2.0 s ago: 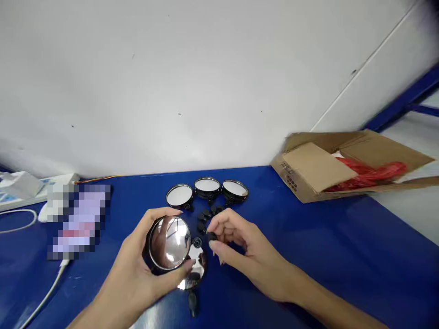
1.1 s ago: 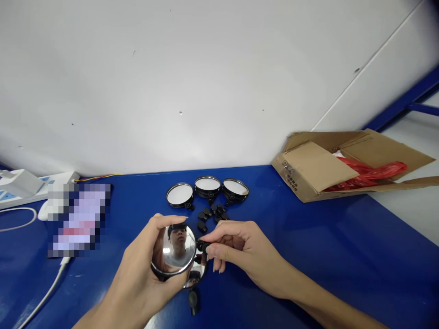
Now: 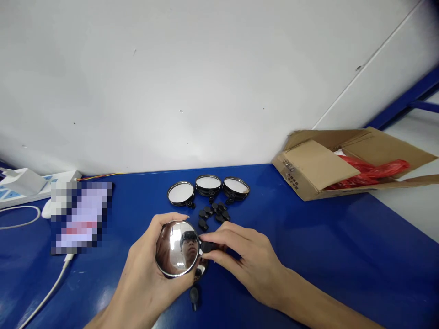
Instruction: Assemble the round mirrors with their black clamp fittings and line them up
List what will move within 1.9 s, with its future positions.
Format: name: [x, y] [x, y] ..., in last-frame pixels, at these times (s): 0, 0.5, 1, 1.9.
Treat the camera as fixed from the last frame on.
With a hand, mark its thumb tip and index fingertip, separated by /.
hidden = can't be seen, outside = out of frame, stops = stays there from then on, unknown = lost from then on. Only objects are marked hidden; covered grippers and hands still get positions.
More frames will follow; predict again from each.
round black-rimmed mirror: [178, 249] [179, 248] [190, 230] [203, 251]
black clamp fitting: [208, 247] [209, 248] [217, 246] [216, 289]
left hand: [198, 258]/[183, 222] [200, 259]/[187, 224] [193, 230]/[183, 208] [196, 238]/[192, 215]
right hand: [205, 253]/[200, 242] [205, 259]/[200, 246] [211, 247]/[212, 244] [211, 308]/[194, 232]

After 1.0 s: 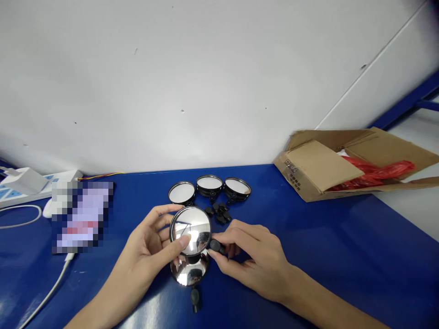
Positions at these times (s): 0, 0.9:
round black-rimmed mirror: [191, 231] [204, 253]
black clamp fitting: [217, 247] [217, 291]
left hand: [193, 231]/[183, 208] [197, 239]/[192, 216]
right hand: [212, 248]/[213, 245] [211, 310]/[194, 233]

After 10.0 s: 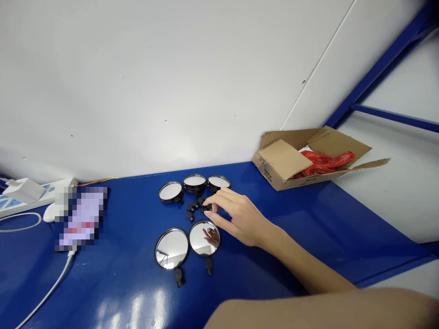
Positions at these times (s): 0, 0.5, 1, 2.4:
right hand: [207, 212]/[206, 209] [206, 214]/[204, 210] [209, 206]/[206, 204] [218, 194]/[210, 189]

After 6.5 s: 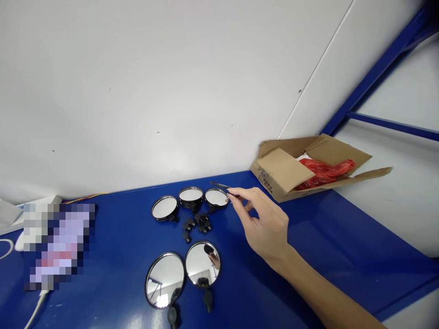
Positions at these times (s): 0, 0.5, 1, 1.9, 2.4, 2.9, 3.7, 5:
round black-rimmed mirror: [222, 186] [224, 185] [192, 225] [155, 235] [166, 245] [162, 247] [159, 249] [173, 236]
black clamp fitting: hidden hidden hidden [202, 221] [201, 222] [194, 238] [192, 242] [191, 263]
right hand: [234, 195]/[229, 193] [235, 196]/[230, 194] [214, 246]/[205, 251] [210, 223]/[203, 219] [207, 220]/[202, 219] [198, 244]/[195, 236] [196, 246]/[194, 241] [196, 269]/[194, 222]

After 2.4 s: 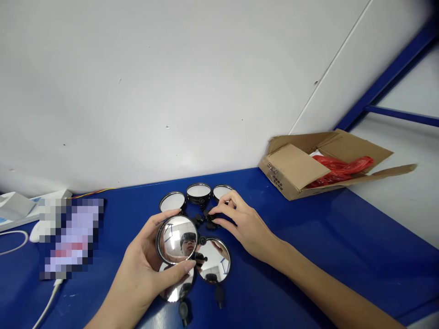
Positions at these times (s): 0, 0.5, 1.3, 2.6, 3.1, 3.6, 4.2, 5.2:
round black-rimmed mirror: [178, 239] [175, 240] [172, 242] [184, 231] [199, 258] [213, 261] stops
black clamp fitting: [211, 218] [208, 233] [207, 237] [207, 257] [213, 291] [220, 298] [217, 296] [218, 294]
left hand: [200, 261]/[177, 212] [201, 257]/[172, 216] [204, 260]/[171, 218] [175, 233]/[173, 207] [190, 246]/[185, 214] [178, 235]/[175, 223] [172, 232]/[169, 222] [177, 236]/[178, 229]
right hand: [217, 216]/[212, 214] [209, 240]/[206, 231] [208, 241]/[206, 236] [208, 265]/[206, 217] [210, 310]/[190, 232] outside/[208, 251] outside/[202, 244] [224, 208]/[217, 206]

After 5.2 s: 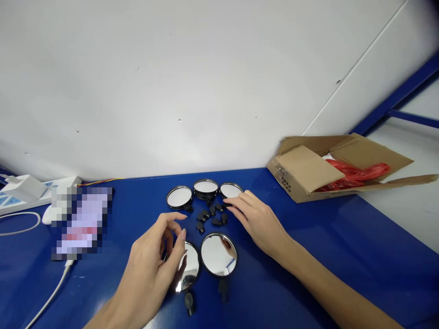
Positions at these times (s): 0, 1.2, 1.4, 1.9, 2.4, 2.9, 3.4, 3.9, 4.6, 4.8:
round black-rimmed mirror: [232, 191] [201, 233] [195, 228] [174, 228] [173, 231] [175, 233] [179, 241] [181, 244] [189, 239] [190, 240]
black clamp fitting: hidden hidden hidden hidden hidden [223, 215] [214, 240] [214, 246] [215, 242] [215, 245]
left hand: [185, 229]/[186, 222] [194, 228]/[182, 199] [192, 226]/[183, 196] [200, 240]/[177, 200] [195, 237]/[175, 205] [197, 238]/[175, 208] [200, 246]/[175, 215] [207, 250]/[176, 219] [215, 249]/[181, 218] [217, 254]/[183, 219]
right hand: [231, 205]/[224, 202] [219, 270]/[203, 262] [217, 261]/[203, 254] [228, 214]/[226, 215] [229, 218]/[234, 221] [227, 219]/[221, 216] [211, 247]/[206, 236] [214, 251]/[207, 240] [218, 248]/[211, 235] [213, 253]/[210, 242]

